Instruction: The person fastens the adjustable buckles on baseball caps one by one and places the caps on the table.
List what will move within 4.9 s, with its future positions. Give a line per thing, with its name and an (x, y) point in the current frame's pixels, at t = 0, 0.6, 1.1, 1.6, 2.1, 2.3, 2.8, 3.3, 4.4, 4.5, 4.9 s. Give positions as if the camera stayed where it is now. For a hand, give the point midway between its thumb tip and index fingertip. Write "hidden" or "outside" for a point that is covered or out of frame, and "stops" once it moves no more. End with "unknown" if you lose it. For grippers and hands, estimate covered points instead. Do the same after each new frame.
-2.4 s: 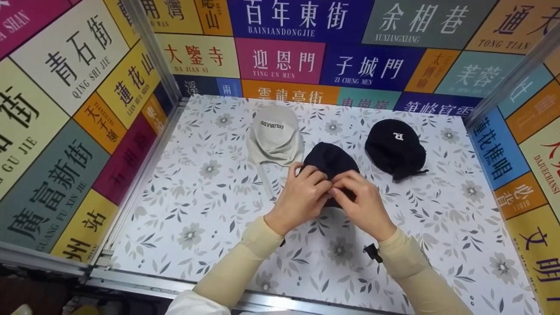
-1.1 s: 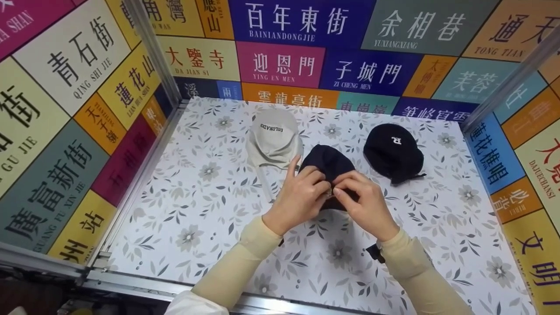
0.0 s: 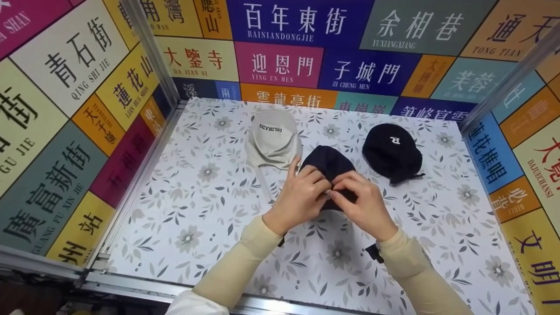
navy baseball cap with white R: (328, 174) (330, 175) (331, 177) (332, 178) (335, 183) (336, 183) (334, 184) (334, 190) (345, 146) (340, 135) (329, 116)
left hand: (333, 187) (336, 186) (334, 187) (335, 182) (331, 168) (331, 167) (323, 170) (323, 173) (303, 171) (300, 171) (285, 171)
right hand: (337, 188) (336, 191) (334, 190) (334, 192) (333, 196) (333, 197) (333, 194) (350, 162) (360, 120) (360, 109) (344, 93)

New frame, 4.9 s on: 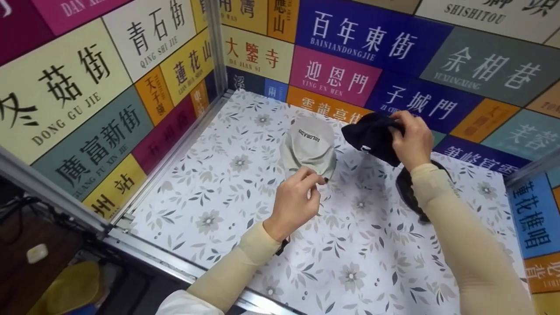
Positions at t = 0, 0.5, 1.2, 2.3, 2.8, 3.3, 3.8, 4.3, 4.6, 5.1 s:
navy baseball cap with white R: (374, 137) (355, 157) (360, 160) (367, 163) stops
beige Colorado baseball cap: (308, 147) (308, 147) (308, 147) (308, 147) (308, 147) (308, 147) (311, 146) (309, 149) (310, 144) (317, 133)
left hand: (322, 181) (309, 181) (308, 183) (314, 149) (317, 137) (313, 160) (306, 159) (309, 135) (308, 122) (315, 109)
right hand: (396, 119) (372, 155) (365, 173) (393, 179) (407, 219) (403, 239) (395, 245) (390, 248) (388, 249) (387, 254)

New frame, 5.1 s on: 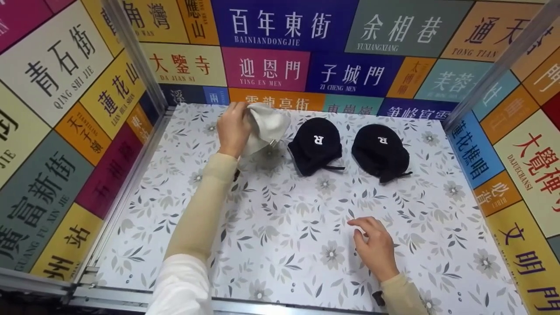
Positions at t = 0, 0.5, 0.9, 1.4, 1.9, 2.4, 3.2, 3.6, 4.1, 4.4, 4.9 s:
beige Colorado baseball cap: (264, 128) (274, 119) (294, 127) (322, 151) (336, 180) (329, 194) (324, 196) (326, 196) (326, 190) (316, 182) (317, 183)
left hand: (254, 104) (262, 92) (279, 96) (308, 116) (324, 148) (319, 165) (319, 168) (319, 167) (322, 169) (346, 199) (346, 214)
right hand: (357, 222) (357, 222) (361, 222) (367, 224) (368, 225) (368, 224) (334, 195) (360, 187) (359, 170) stops

